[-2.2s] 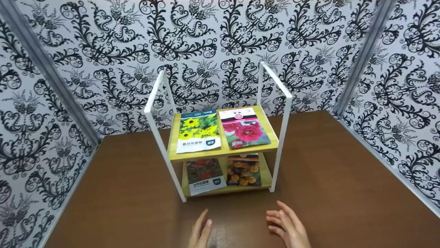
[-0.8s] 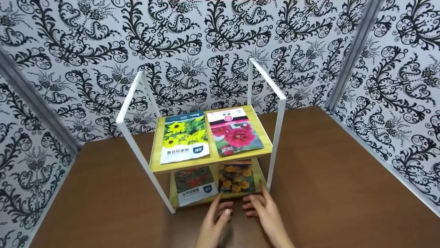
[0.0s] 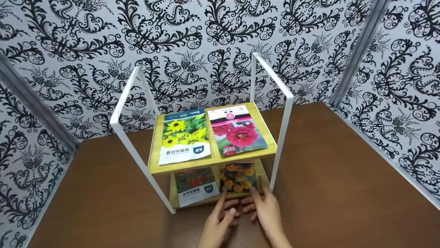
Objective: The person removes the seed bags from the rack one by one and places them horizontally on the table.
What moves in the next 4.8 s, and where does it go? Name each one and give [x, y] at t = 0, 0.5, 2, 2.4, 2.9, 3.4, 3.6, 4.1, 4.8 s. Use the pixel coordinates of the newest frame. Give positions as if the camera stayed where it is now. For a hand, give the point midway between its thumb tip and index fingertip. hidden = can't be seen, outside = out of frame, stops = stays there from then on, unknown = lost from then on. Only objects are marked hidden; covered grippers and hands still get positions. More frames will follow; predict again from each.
orange marigold seed bag: [239, 175] [238, 176] [248, 191] [245, 199] [249, 204] [246, 211] [244, 212] [239, 221] [229, 230]
left hand: [231, 199] [231, 199] [227, 207] [229, 214] [232, 219] [228, 227] [225, 230] [218, 233] [207, 231]
right hand: [259, 183] [257, 182] [270, 205] [270, 211] [271, 211] [268, 211] [264, 212] [259, 214] [248, 222]

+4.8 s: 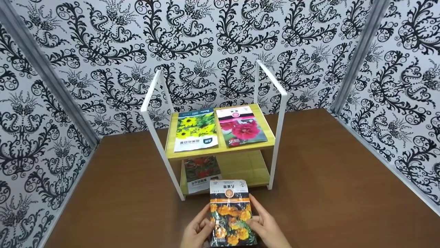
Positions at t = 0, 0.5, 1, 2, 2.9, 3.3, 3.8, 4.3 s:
orange marigold seed bag: [232, 213] [226, 214] [218, 217] [203, 217] [199, 218] [197, 220] [193, 223] [191, 224]
left hand: [212, 214] [206, 215] [198, 214] [184, 213] [180, 213] [178, 212] [173, 218] [172, 219]
right hand: [249, 208] [244, 210] [238, 212] [224, 214] [220, 215] [218, 219] [215, 223] [212, 224]

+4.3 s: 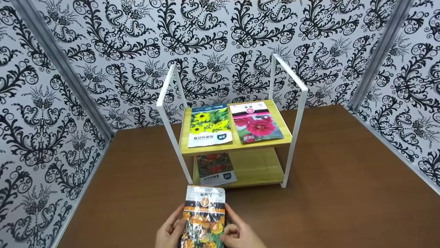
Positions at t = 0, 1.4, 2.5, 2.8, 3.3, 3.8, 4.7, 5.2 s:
left hand: [184, 214] [182, 214] [179, 213] [179, 214] [178, 214] [175, 216] stops
right hand: [225, 221] [217, 225] stops

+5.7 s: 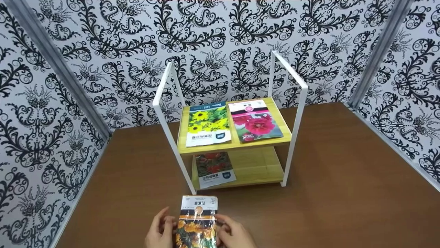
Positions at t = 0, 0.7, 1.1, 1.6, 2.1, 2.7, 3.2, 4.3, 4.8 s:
left hand: [170, 215] [171, 215] [172, 215] [173, 216] [173, 216] [173, 215] [175, 214] [201, 207] [211, 197]
right hand: [215, 225] [215, 224] [214, 225] [214, 226] [214, 226] [214, 226] [217, 221] [238, 198] [241, 190]

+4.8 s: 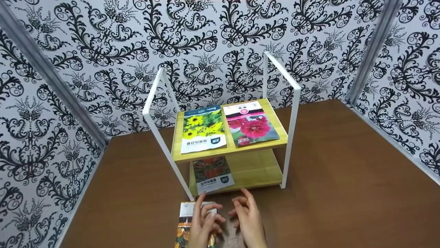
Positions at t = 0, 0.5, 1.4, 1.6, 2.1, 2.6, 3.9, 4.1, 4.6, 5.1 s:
red flower seed bag with green leaves: [212, 172] [212, 172] [212, 172] [212, 172] [214, 172] [216, 174] [220, 180] [222, 181] [221, 187] [220, 190]
left hand: [209, 203] [204, 197] [199, 198] [201, 199] [201, 199] [201, 202] [202, 206] stops
right hand: [240, 195] [239, 191] [231, 188] [231, 189] [234, 188] [237, 189] [241, 193] [243, 193] [244, 199] [244, 202]

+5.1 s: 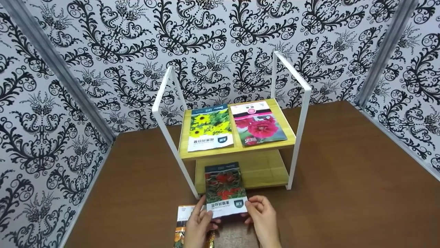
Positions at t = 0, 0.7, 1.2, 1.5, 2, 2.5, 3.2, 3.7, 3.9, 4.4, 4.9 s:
red flower seed bag with green leaves: [225, 189] [235, 196] [238, 200] [235, 204] [231, 213] [228, 216] [228, 219] [228, 222] stops
right hand: [249, 202] [255, 194] [259, 194] [257, 195] [251, 198] [247, 198] stops

